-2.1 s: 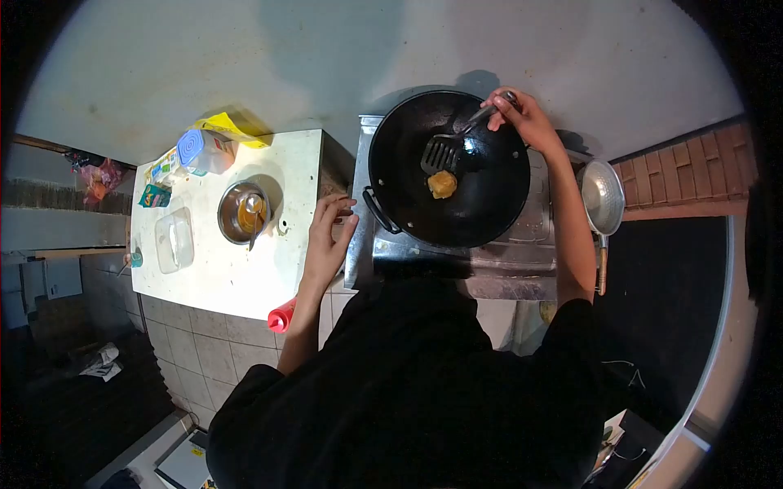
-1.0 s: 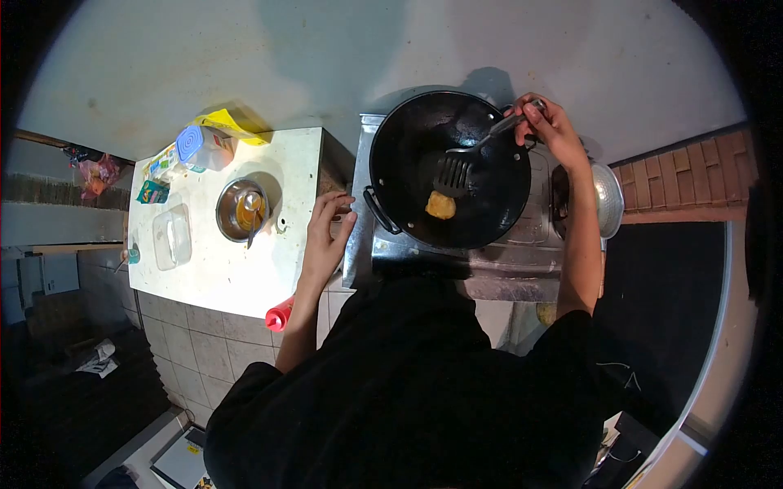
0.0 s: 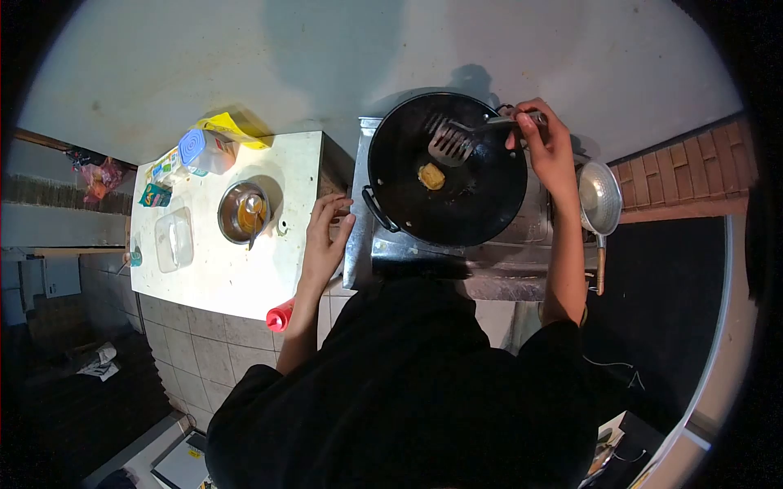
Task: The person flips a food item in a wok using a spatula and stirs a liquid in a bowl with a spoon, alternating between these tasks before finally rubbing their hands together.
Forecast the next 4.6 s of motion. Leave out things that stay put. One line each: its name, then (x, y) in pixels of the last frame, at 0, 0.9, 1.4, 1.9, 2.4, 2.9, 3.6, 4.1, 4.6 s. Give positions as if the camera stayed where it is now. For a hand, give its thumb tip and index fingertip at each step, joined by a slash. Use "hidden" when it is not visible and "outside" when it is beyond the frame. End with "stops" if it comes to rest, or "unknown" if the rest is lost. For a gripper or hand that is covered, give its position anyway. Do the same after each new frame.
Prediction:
slotted metal spatula: (475, 131) (487, 165) (490, 169) (475, 184) (473, 189) (472, 197) (482, 192) (493, 178) (484, 192)
golden fried food piece: (431, 176) (448, 170) (449, 171) (451, 169) (453, 172) (452, 177) (442, 175) stops
left hand: (354, 217)/(352, 203) (357, 219)/(355, 205) (360, 219)/(359, 205) (366, 226)/(363, 211) (371, 224)/(365, 204) (370, 228)/(369, 210) (369, 228)/(366, 207) (368, 220)/(363, 200) (364, 228)/(363, 213)
right hand: (518, 116)/(513, 116) (511, 163)/(510, 160) (554, 169)/(545, 170) (513, 186)/(510, 195) (491, 205)/(498, 210) (490, 210)/(490, 217) (504, 207)/(499, 209) (494, 205)/(500, 214) (483, 212)/(489, 216)

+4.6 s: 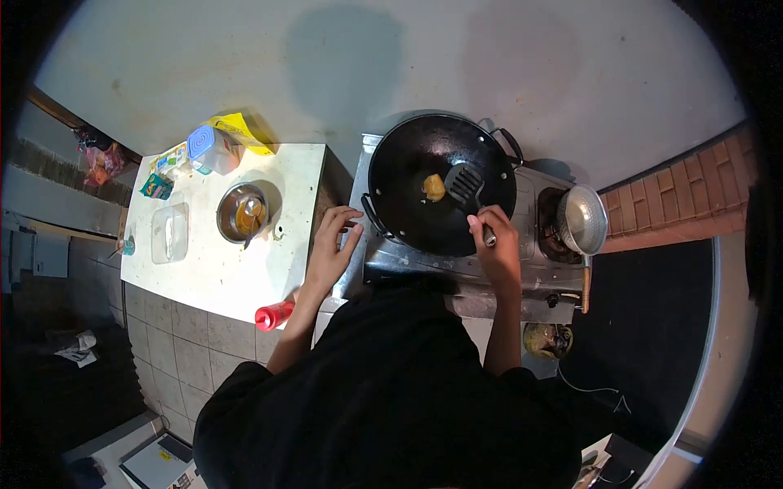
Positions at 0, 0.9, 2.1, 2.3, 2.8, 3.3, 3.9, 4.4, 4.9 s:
slotted metal spatula: (475, 202) (486, 218) (471, 203) (471, 202) (468, 197) (478, 192) (479, 198) stops
left hand: (361, 228)/(362, 215) (374, 238)/(375, 232) (371, 235)/(366, 242) (369, 236)/(365, 243) (365, 234)/(362, 240) (363, 232)/(359, 240) stops
right hand: (474, 220)/(479, 224) (493, 230)/(495, 240) (474, 234)/(478, 240) (472, 234)/(475, 239) (468, 229)/(472, 233) (478, 222)/(481, 229) (479, 227)/(479, 231) stops

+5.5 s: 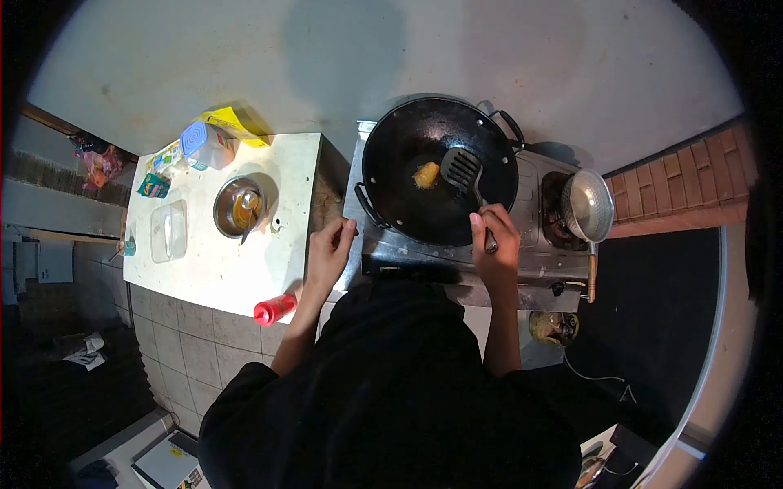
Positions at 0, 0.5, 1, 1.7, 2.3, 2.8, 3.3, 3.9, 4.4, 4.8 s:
right hand: (475, 217)/(479, 223) (472, 211)/(475, 216) (477, 221)/(484, 228) (487, 213)/(493, 223) (492, 214)/(496, 224) (465, 224)/(472, 230) (471, 219)/(476, 225) (475, 209)/(480, 214) (468, 203)/(473, 208) (485, 199)/(487, 214)

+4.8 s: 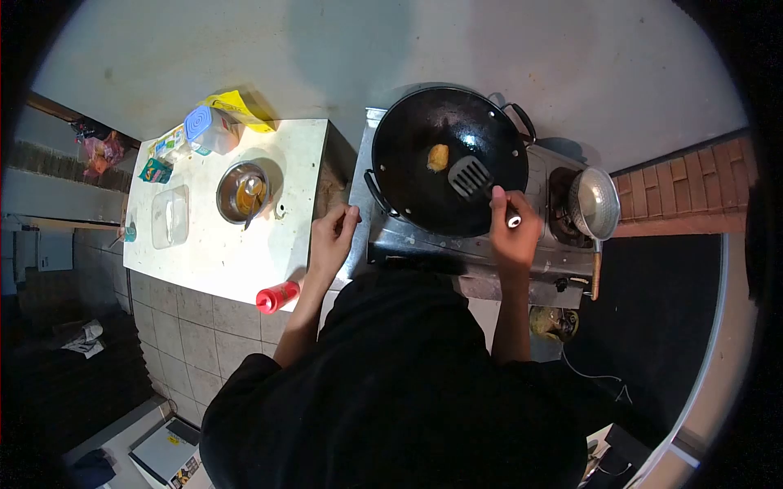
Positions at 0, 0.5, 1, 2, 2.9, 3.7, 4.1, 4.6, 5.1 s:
slotted metal spatula: (486, 192) (464, 200) (463, 196) (502, 200) (535, 189) (526, 180) (510, 175) (483, 168) (488, 176)
left hand: (355, 209)/(355, 218) (356, 209)/(355, 220) (356, 210)/(356, 221) (272, 188)/(273, 176) (325, 217)/(329, 204) (356, 227)/(343, 211) (347, 221)/(357, 213) (331, 231)/(340, 225) (346, 237)/(354, 231)
right hand: (498, 191)/(499, 206) (501, 182)/(489, 204) (499, 180)/(487, 200) (526, 214)/(515, 226) (554, 208)/(546, 217) (541, 204)/(535, 210) (533, 194)/(523, 203) (516, 165)/(505, 183) (522, 171)/(512, 189)

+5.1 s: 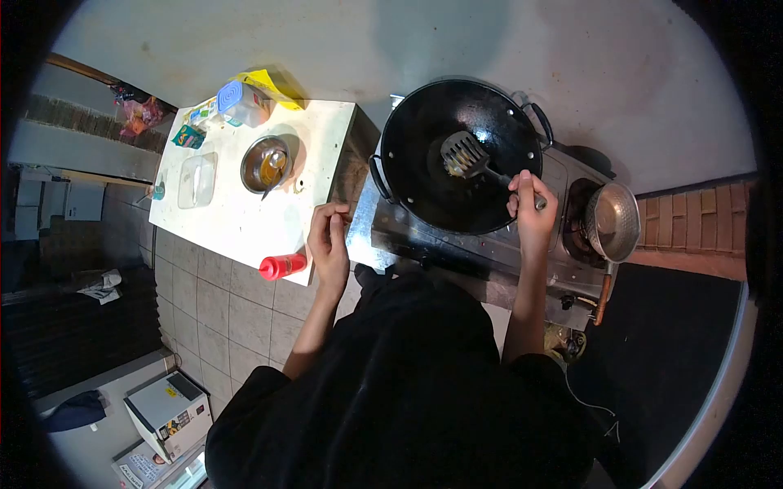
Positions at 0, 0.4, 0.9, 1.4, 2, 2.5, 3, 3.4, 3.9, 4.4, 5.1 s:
slotted metal spatula: (489, 172) (489, 172) (487, 172) (480, 171) (473, 170) (471, 168) (467, 167) (448, 168) (367, 177) (335, 151) (427, 195)
golden fried food piece: (458, 163) (456, 162) (456, 163) (454, 160) (453, 161) (450, 159) (449, 161) (435, 158) (387, 156) (363, 160) (418, 156)
metal spoon: (274, 174) (274, 174) (274, 174) (274, 174) (274, 176) (266, 176) (247, 181) (236, 170) (234, 167) (236, 172) (252, 169)
left hand: (338, 215)/(347, 211) (348, 214)/(357, 211) (351, 209)/(358, 205) (332, 219)/(332, 212) (269, 189)/(276, 195) (250, 191)/(254, 194) (235, 176)/(233, 179) (233, 167)/(228, 167) (238, 177)/(235, 169) (240, 179)/(235, 174) (248, 176)/(246, 179)
right hand: (526, 171)/(513, 189) (526, 169)/(514, 188) (521, 174)/(511, 193) (505, 176)/(497, 190) (497, 179)/(492, 197) (492, 182)/(488, 196) (490, 183)/(487, 195) (466, 188)/(466, 201) (378, 210)/(386, 219) (350, 191)/(356, 197) (473, 220)/(466, 228)

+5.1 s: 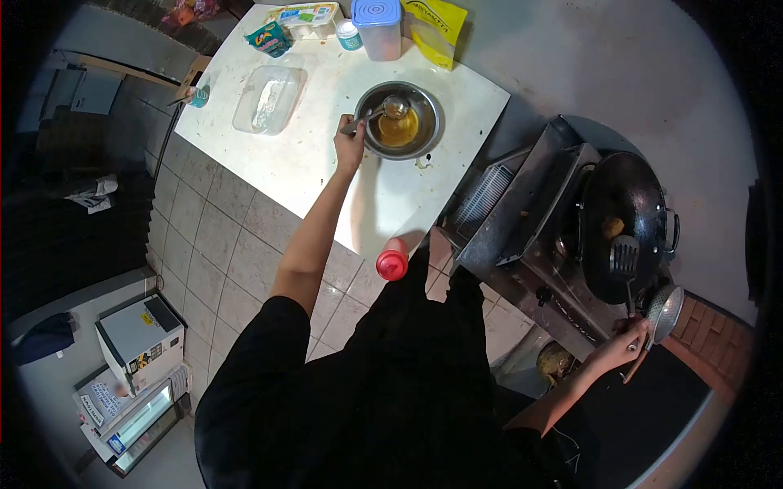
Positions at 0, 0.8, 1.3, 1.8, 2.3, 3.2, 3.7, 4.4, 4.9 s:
slotted metal spatula: (628, 282) (619, 270) (609, 270) (603, 260) stops
golden fried food piece: (613, 226) (617, 214) (617, 206) stops
metal spoon: (373, 115) (370, 128) (369, 132) (367, 134) (375, 138) (403, 137) (411, 151) (412, 156) (410, 163)
left hand: (363, 121)/(357, 124) (362, 138)/(358, 143) (361, 143)/(357, 147) (359, 145)/(356, 149) (369, 150)/(365, 153) (371, 161)/(363, 163) stops
right hand: (648, 320)/(632, 316) (645, 306)/(636, 300) (633, 319)/(632, 317) (628, 327)/(631, 326) (390, 192)/(376, 169) (384, 160)/(381, 151) (427, 146)/(423, 150) (429, 153)/(423, 155) (436, 150)/(425, 157)

